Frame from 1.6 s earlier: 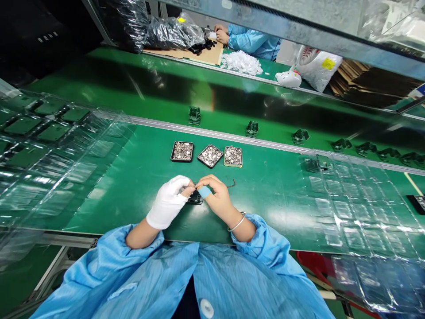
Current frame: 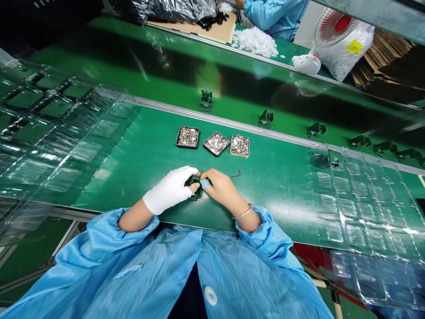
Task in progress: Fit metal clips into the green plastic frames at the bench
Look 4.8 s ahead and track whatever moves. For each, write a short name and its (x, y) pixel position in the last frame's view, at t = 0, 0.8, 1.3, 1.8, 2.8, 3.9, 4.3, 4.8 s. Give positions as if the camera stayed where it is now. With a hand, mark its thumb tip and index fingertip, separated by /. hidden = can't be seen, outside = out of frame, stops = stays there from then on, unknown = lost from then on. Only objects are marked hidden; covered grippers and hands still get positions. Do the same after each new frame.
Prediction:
left hand: (197, 184)/(199, 176) (197, 187)/(194, 167) (192, 192)/(191, 175) (192, 193)/(191, 176) (194, 191)/(195, 169) (192, 176)/(196, 168) (194, 178)/(199, 176) (196, 177)/(198, 176)
right hand: (207, 182)/(200, 182) (220, 180)/(212, 179) (214, 183)/(205, 182) (215, 187)/(206, 186) (238, 158)/(232, 156) (210, 175)/(206, 177) (202, 180)/(197, 180) (202, 180)/(200, 176)

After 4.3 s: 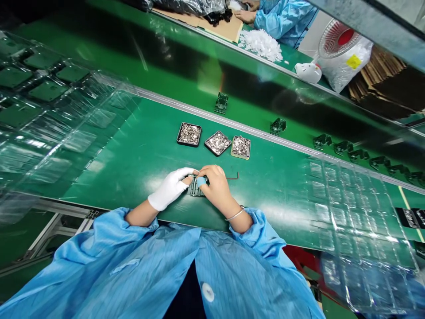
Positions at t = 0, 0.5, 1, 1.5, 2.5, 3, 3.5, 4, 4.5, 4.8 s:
green plastic frame: (196, 186) (199, 187) (198, 186) (199, 171) (171, 82) (180, 88) stops
green plastic frame: hidden hidden hidden hidden hidden (18, 111) (77, 131) (195, 187) (196, 187) (198, 187)
left hand: (194, 177)/(198, 175) (196, 175)/(198, 175) (184, 166)/(181, 155) (196, 180)/(196, 163) (159, 90)/(158, 79) (35, 120)/(27, 113) (67, 124)/(69, 120) (180, 140)/(181, 145) (184, 135)/(182, 137) (183, 127)/(182, 130)
right hand: (202, 179)/(197, 179) (202, 179)/(200, 175) (209, 172)/(207, 165) (204, 170)/(206, 158) (204, 188)/(197, 176) (203, 185)/(197, 178) (196, 185)/(190, 170) (193, 198)/(188, 173) (199, 191)/(193, 169) (202, 184)/(197, 167)

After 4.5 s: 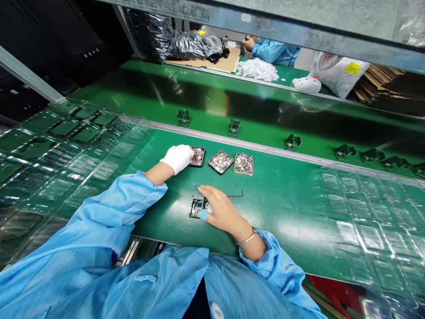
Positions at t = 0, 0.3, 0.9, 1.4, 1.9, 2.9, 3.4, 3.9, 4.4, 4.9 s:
small metal clip: hidden (185, 151) (203, 196) (212, 191) (199, 202) hidden hidden hidden hidden hidden
left hand: (190, 157)/(189, 159) (188, 150)/(187, 153) (201, 194)/(202, 196) (199, 213)/(198, 193) (197, 210)/(198, 197) (199, 201)/(204, 194) (206, 206)/(206, 193) (199, 201)/(201, 199) (194, 198)/(196, 191) (192, 197)/(195, 193)
right hand: (203, 211)/(196, 190) (206, 204)/(200, 187) (207, 197)/(205, 200) (214, 193)/(213, 194) (203, 204)/(200, 206) (207, 202)/(203, 202) (213, 201)/(206, 199) (209, 205)/(200, 198) (222, 172)/(216, 168) (225, 163)/(222, 163)

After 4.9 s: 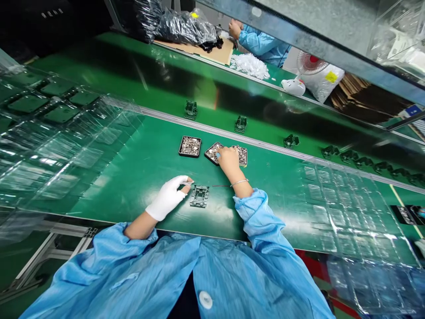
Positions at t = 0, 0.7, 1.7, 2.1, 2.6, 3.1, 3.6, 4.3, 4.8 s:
green plastic frame: (199, 196) (199, 196) (199, 196) (194, 193) (196, 194) (195, 200) (198, 187) (198, 191) (198, 190)
left hand: (189, 186)/(191, 183) (204, 174)/(204, 180) (199, 201)/(198, 183) (198, 196)/(199, 184) (199, 197)/(199, 185) (194, 189)/(193, 192) (195, 189)/(193, 173) (195, 198)/(194, 182) (196, 198)/(194, 182)
right hand: (221, 155)/(217, 155) (207, 176)/(200, 178) (208, 189)/(207, 190) (206, 190)/(202, 192) (207, 188)/(202, 189) (205, 193)/(197, 192) (214, 186)/(208, 185) (217, 191)/(207, 190) (217, 194)/(207, 194)

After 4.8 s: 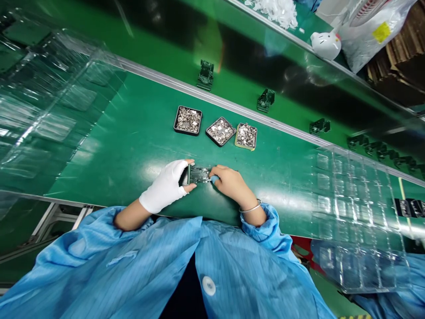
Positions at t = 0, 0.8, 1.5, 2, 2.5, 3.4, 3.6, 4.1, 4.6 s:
green plastic frame: (197, 175) (200, 171) (207, 177) (209, 178) (209, 178) (209, 178) (208, 178) (207, 178) (209, 162)
left hand: (195, 183)/(193, 164) (196, 177)/(196, 155) (203, 189)/(207, 163) (203, 179)/(204, 161) (216, 161)/(213, 163) (205, 169)/(209, 166) (207, 167)/(209, 166) (204, 165)/(204, 154) (202, 180)/(199, 159)
right hand: (219, 179)/(208, 178) (207, 176)/(203, 175) (256, 142)/(251, 139) (251, 141)/(246, 141) (224, 157)/(222, 158) (215, 171)/(209, 170) (215, 173)/(210, 171) (215, 166)/(214, 160) (206, 169)/(211, 152)

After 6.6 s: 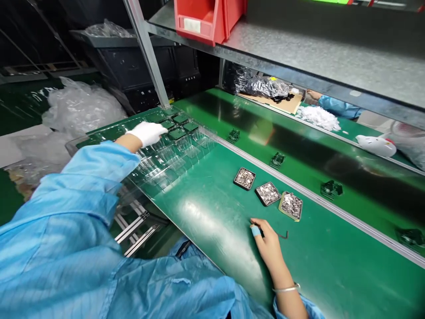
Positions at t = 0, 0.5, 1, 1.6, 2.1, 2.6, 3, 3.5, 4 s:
green plastic frame: (167, 125) (176, 124) (242, 224) stops
left hand: (161, 138)/(166, 133) (179, 136)/(171, 118) (229, 230)/(237, 214) (239, 180)/(236, 181) (243, 173)/(238, 176) (239, 179)/(237, 180) (248, 191)/(245, 193) (247, 239)/(239, 236) (238, 242)/(232, 246)
right hand: (254, 227)/(250, 221) (256, 225)/(251, 221) (241, 232)/(246, 210) (248, 232)/(251, 215) (248, 231)/(249, 214) (249, 230)/(249, 214) (258, 227)/(254, 212) (248, 241)/(244, 239) (241, 246)/(237, 246)

